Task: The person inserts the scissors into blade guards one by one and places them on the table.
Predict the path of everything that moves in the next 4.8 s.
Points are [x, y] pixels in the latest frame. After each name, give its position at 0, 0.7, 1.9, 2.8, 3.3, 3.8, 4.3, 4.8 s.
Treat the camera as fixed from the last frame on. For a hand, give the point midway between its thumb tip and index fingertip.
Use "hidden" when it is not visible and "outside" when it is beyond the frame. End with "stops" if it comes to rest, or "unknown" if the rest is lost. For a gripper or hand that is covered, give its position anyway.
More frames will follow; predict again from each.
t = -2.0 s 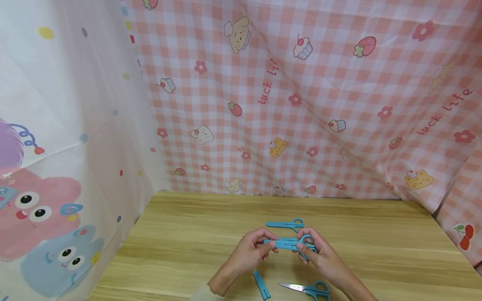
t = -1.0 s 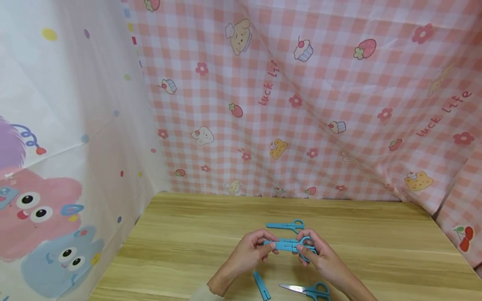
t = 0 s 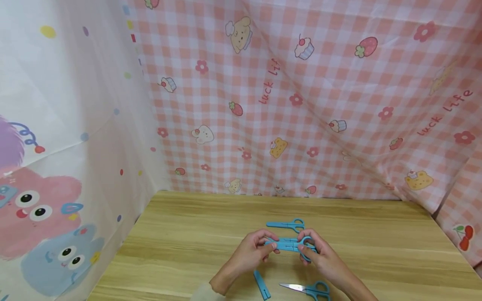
blue-handled scissors: [297, 246] [297, 247] [297, 251] [298, 254] [298, 256] [297, 258] stops
blue blade guard: [279, 245] [280, 246] [280, 249] [280, 253] [280, 255] [280, 256] stops
left hand: [275, 239] [276, 240] [275, 242] [276, 245] [275, 245] [274, 247] stops
right hand: [293, 238] [294, 240] [295, 243] [294, 246] [295, 247] [293, 249] stops

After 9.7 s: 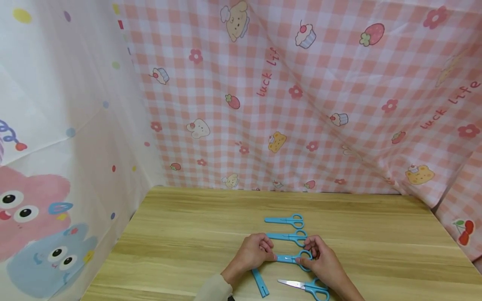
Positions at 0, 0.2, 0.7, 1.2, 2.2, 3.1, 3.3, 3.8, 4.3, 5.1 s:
left hand: [272, 249] [272, 249] [271, 247] [268, 248] [265, 249] [261, 257] [260, 260] [259, 265] stops
right hand: [296, 247] [296, 246] [298, 243] [300, 244] [300, 248] [307, 249] [308, 253] [310, 262] [310, 272] [309, 276]

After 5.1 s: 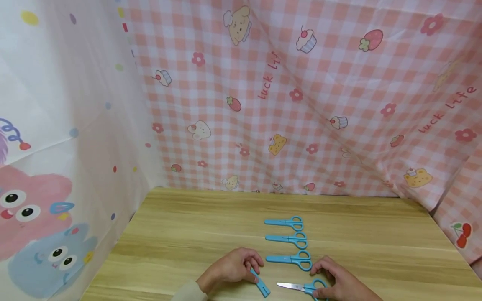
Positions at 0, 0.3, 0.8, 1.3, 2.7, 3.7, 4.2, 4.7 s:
blue-handled scissors: [306, 288] [306, 289] [308, 288] [311, 288] [315, 285] [317, 284] [318, 282] [318, 280]
left hand: [258, 268] [259, 269] [260, 271] [260, 272] [260, 273] [259, 280] [259, 277] [260, 274]

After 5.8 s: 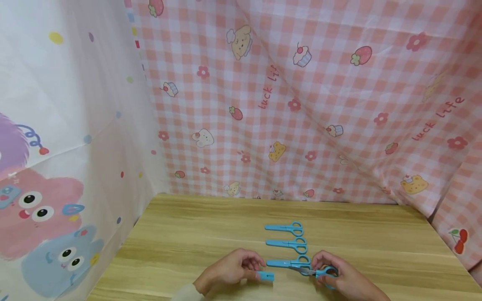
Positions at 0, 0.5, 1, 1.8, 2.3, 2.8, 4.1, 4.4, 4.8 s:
blue-handled scissors: [317, 273] [316, 267] [317, 263] [316, 255] [316, 251] [313, 252] [310, 255] stops
blue blade guard: [261, 274] [258, 270] [258, 264] [258, 254] [261, 251] [264, 250] [267, 252] stops
left hand: [260, 266] [259, 262] [260, 260] [262, 249] [265, 246] [267, 245] stops
right hand: [311, 268] [310, 263] [311, 258] [312, 250] [311, 245] [308, 246] [305, 248] stops

